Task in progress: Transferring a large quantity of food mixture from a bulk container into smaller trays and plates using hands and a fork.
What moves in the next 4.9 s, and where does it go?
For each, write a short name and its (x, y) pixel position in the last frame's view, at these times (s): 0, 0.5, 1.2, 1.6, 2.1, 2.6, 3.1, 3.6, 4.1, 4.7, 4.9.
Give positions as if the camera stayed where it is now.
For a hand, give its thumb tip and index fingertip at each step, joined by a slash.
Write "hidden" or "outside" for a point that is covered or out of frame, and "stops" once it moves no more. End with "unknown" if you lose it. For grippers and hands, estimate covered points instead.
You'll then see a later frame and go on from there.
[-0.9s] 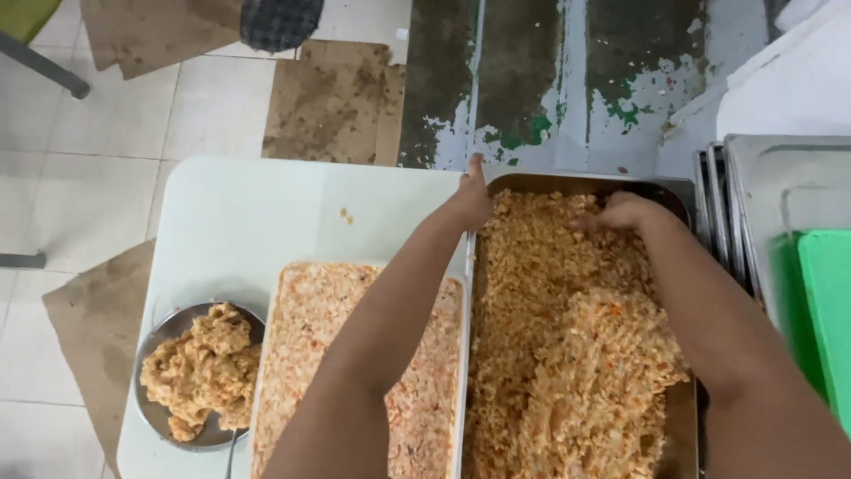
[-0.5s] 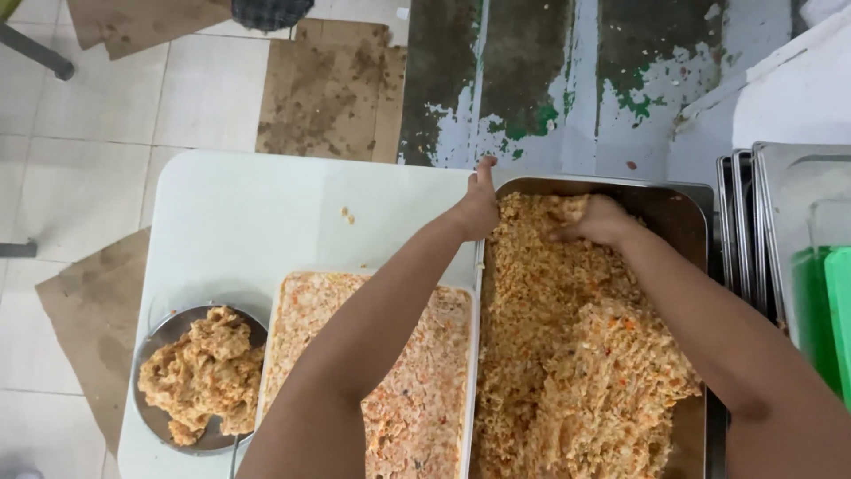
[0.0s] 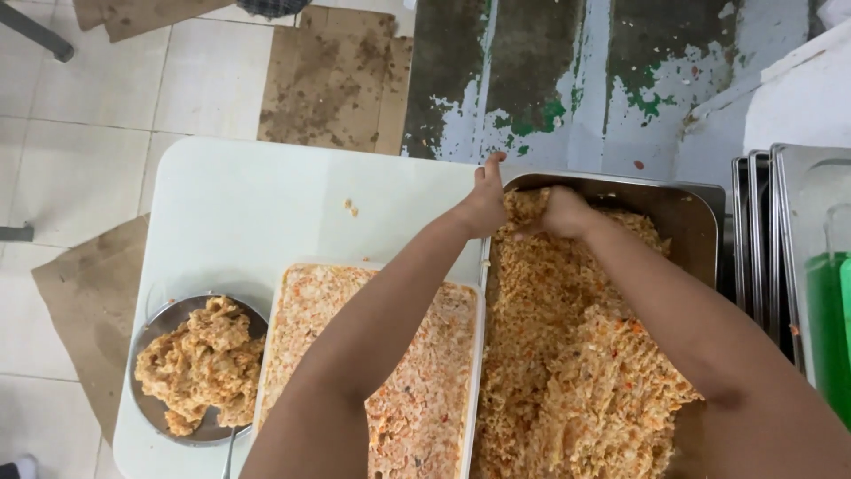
handful of orange food mixture: (525, 206) (492, 233) (275, 345) (229, 310) hidden hidden hidden hidden hidden hidden hidden
handful of orange food mixture: hidden hidden hidden hidden hidden hidden hidden (602, 196) (576, 214) stops
left hand: (492, 210)/(503, 159) (485, 198)/(484, 155) (131, 350)/(135, 331) (163, 406)/(165, 368) (137, 404)/(140, 370) (424, 269)/(428, 248) (477, 231)/(463, 183) (480, 229)/(469, 180) (480, 226)/(468, 178) (484, 230)/(475, 178) (484, 231)/(475, 176)
right hand: (513, 240)/(531, 210) (485, 257)/(494, 221) (253, 371)/(255, 336) (202, 346)/(230, 312) (150, 372)/(165, 348) (537, 196)/(539, 190) (589, 199)/(621, 207) (585, 207)/(611, 200) (579, 236)/(581, 203) (589, 197)/(608, 203) (595, 203)/(606, 202)

